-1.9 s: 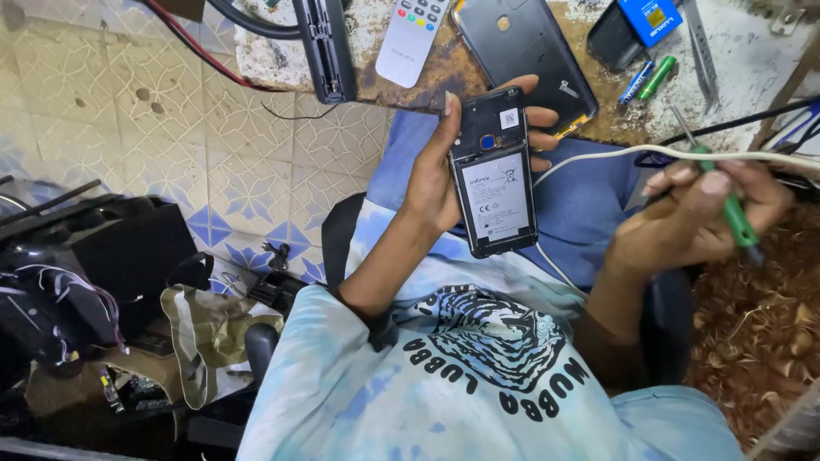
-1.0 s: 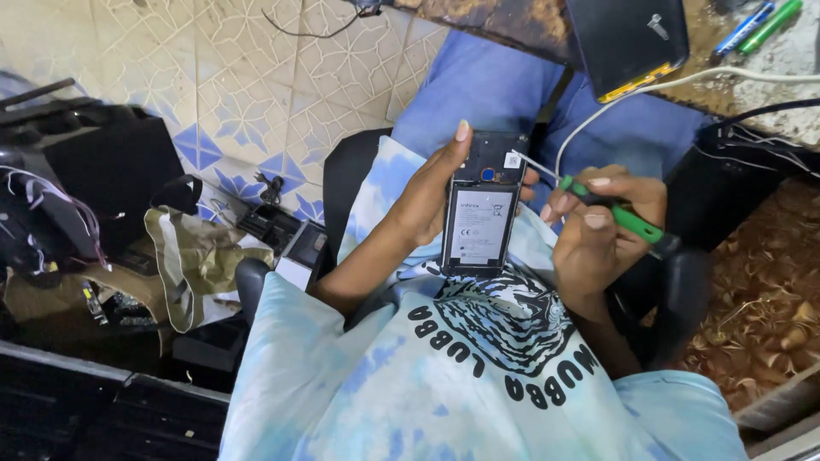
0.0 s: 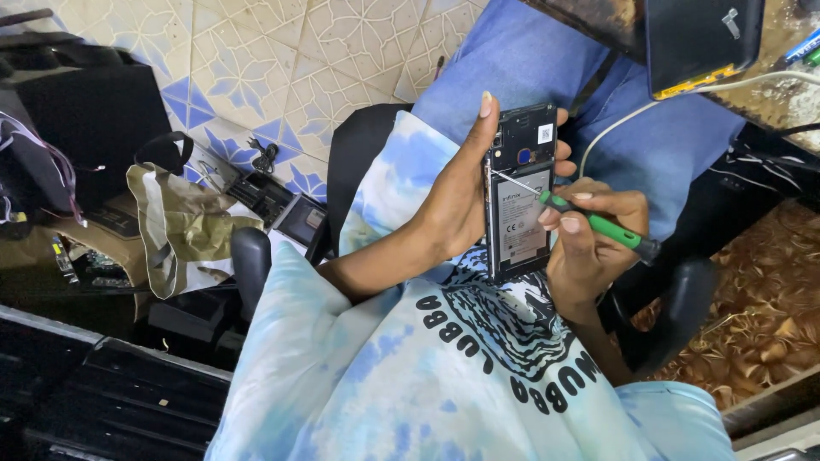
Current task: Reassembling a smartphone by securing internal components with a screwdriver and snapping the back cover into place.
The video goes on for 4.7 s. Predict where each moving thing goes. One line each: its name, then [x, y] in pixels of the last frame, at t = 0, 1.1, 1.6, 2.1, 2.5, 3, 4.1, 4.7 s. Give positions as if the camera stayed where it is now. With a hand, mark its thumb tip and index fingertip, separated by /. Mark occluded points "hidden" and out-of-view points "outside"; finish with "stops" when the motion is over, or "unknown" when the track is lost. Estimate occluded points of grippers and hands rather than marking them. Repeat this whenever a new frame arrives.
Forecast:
opened smartphone with exposed battery: [520, 193] [519, 187] [515, 181] [506, 181] stops
green-handled screwdriver: [579, 215] [588, 244] [598, 224] [601, 217] [611, 212] [599, 203] [590, 184] [575, 183]
left hand: [486, 100]/[567, 117] [497, 112]/[563, 107] [496, 105]/[562, 91] [496, 97]/[554, 86] [507, 102]/[560, 90] [505, 96]/[555, 93] [506, 90]/[552, 104] [499, 86]/[551, 99]
right hand: [569, 210]/[585, 206] [553, 237]/[578, 231] [600, 230]/[631, 226] [585, 224]/[612, 214] [596, 215]/[626, 228] [580, 217]/[599, 196] [573, 192]/[589, 186] [560, 194]/[573, 188]

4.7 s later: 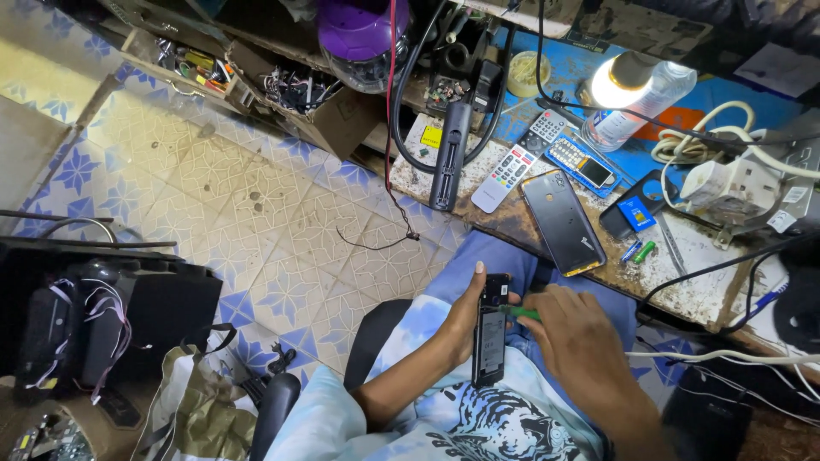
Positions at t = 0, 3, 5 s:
opened smartphone with exposed battery: [491, 329] [456, 320] [521, 319]
left hand: [477, 264]/[511, 282] [434, 263]/[486, 274] [493, 261]/[556, 279]

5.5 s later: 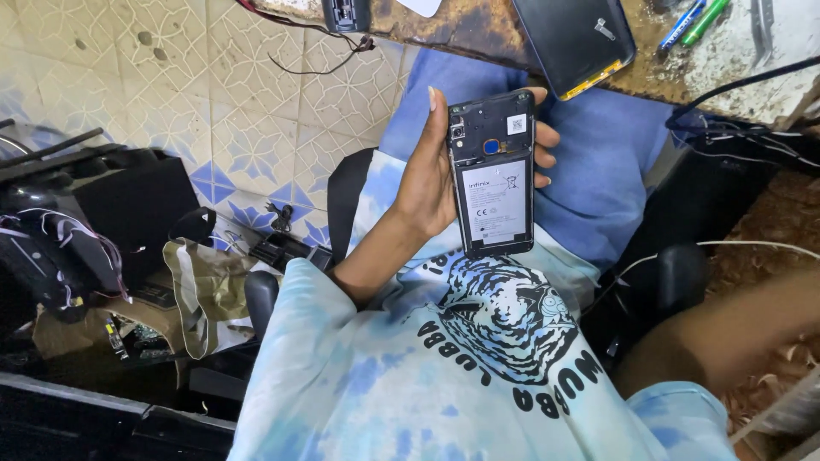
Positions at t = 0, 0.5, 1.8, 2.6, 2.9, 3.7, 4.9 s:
green-handled screwdriver: hidden [702, 235] [628, 127] [638, 128] [637, 127] [638, 139] [654, 165]
white charging cable: hidden [687, 190] [782, 186] stops
left hand: [434, 93]/[542, 96] [437, 93]/[540, 92] [426, 90]/[542, 78] [424, 100]/[545, 70] [429, 100]/[548, 77] [435, 108]/[560, 84] [433, 113]/[562, 87]

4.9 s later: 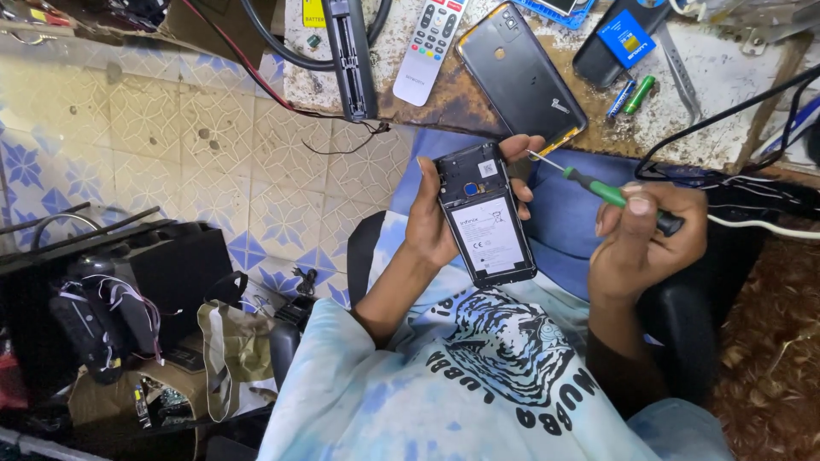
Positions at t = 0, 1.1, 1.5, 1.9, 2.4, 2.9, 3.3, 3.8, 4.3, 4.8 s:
opened smartphone with exposed battery: [486, 214] [485, 216] [484, 222] [476, 211] [476, 213] [473, 210] [473, 197] [475, 197] [466, 211] [470, 218]
green-handled screwdriver: [606, 192] [590, 216] [604, 224] [586, 225] [559, 211] [559, 213] [553, 217] [562, 196] [551, 199] [570, 202]
left hand: [422, 161]/[525, 138] [425, 161]/[523, 138] [470, 173]/[523, 163] [483, 175]/[504, 156] [489, 178]/[508, 158] [491, 180]/[503, 152] [491, 188]/[494, 154] [493, 188]/[500, 159] [486, 182]/[491, 155] [423, 152]/[509, 157]
right hand: [643, 194]/[636, 198] [622, 232]/[621, 226] [646, 244]/[642, 235] [624, 242]/[623, 237] [586, 227]/[592, 222] [579, 226]/[587, 222] [545, 215]/[563, 208] [560, 192]/[584, 205] [546, 202]/[569, 194] [569, 194]/[598, 197]

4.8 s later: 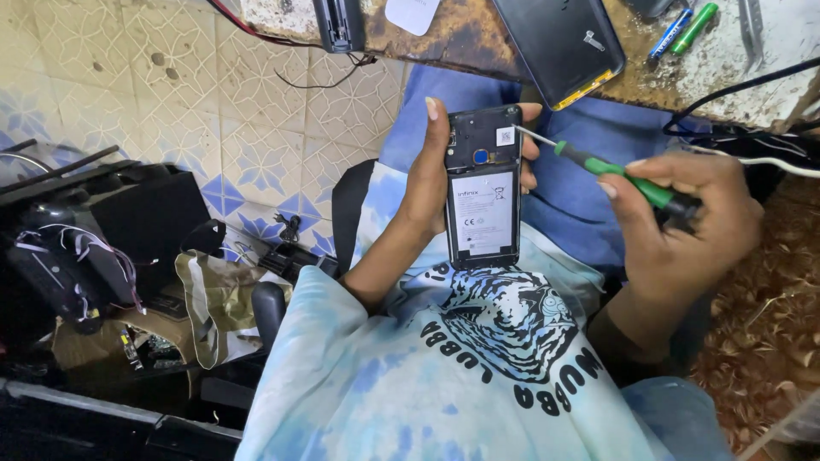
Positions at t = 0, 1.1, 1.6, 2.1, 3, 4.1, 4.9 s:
opened smartphone with exposed battery: [484, 187] [486, 182] [481, 182] [476, 178] [472, 168] [475, 161] [479, 167]
green-handled screwdriver: [609, 173] [626, 90] [649, 50] [586, 172] [564, 161] [576, 147] [641, 104]
left hand: [432, 104]/[535, 111] [436, 93]/[541, 108] [429, 98]/[533, 110] [462, 103]/[526, 101] [471, 114]/[508, 92] [468, 91]/[517, 89] [470, 121]/[517, 77]
right hand: [609, 163]/[644, 169] [598, 78]/[606, 74] [627, 36]/[642, 48] [601, 186]/[624, 172] [588, 170]/[591, 167] [582, 165]/[595, 152] [676, 111]/[685, 110]

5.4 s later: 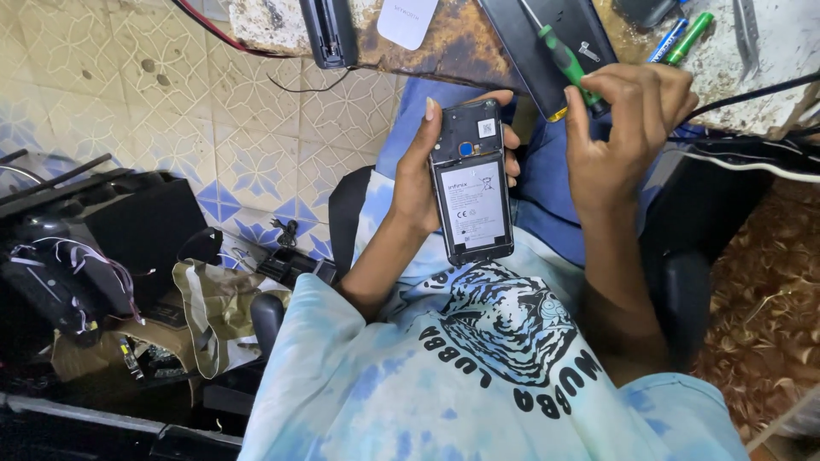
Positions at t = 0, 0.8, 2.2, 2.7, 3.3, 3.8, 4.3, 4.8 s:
small silver metal bracket: hidden hidden [502, 151] [496, 160] [487, 163] [488, 157] [495, 157] [498, 157]
left hand: [431, 104]/[509, 99] [429, 109]/[512, 104] [492, 160]/[503, 96] [487, 140]/[508, 104] [503, 121]/[496, 116] [496, 118]/[486, 116] [501, 114]/[491, 113] [489, 142]/[506, 103]
right hand: [571, 77]/[586, 85] [621, 39]/[634, 51] [513, 144]/[504, 134] [504, 170]/[498, 154] [496, 167]/[486, 163] [495, 155]/[490, 151] [504, 153]/[502, 149] [507, 156]/[507, 152]

